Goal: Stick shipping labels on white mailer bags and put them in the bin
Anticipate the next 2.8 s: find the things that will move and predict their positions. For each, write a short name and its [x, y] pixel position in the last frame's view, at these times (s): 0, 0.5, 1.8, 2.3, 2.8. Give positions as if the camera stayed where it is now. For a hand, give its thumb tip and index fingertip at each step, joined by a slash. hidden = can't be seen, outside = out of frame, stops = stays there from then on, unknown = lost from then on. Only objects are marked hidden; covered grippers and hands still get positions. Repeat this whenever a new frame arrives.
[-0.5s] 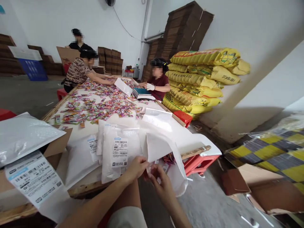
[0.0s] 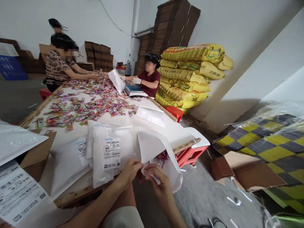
white bubble mailer bag: [159, 158] [158, 162] [151, 158] [151, 159] [139, 153]
left hand: [144, 163]/[144, 171] [137, 164]/[133, 172] [125, 150]/[122, 141] [135, 144]/[128, 135] [123, 135]/[110, 117]
right hand: [150, 175]/[148, 178] [235, 202]/[232, 203] [168, 169]/[165, 170] unknown

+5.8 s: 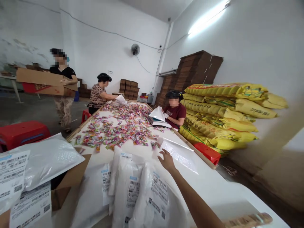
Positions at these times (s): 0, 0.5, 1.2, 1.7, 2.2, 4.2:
white bubble mailer bag: [152, 199] [152, 199] [160, 204] stops
white bubble mailer bag: [180, 154] [180, 148] [180, 158] [183, 178] outside outside
right hand: [160, 156]/[160, 153] [164, 145]/[165, 142] [196, 156]/[189, 157] [199, 194]/[218, 206] [190, 225]/[187, 220] outside

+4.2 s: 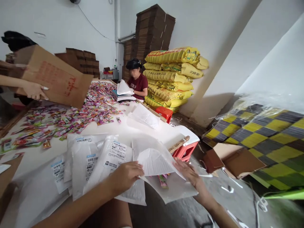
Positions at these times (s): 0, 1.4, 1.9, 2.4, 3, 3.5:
white bubble mailer bag: [161, 171] [81, 155] [75, 175] [50, 191] stops
printed shipping label: hidden outside outside outside outside [20, 182]
left hand: [142, 174]/[147, 177] [51, 164]/[51, 154] [53, 180]/[46, 165] outside outside outside
right hand: [181, 182]/[176, 167] [75, 173]/[77, 191] outside outside outside [23, 177]/[16, 171]

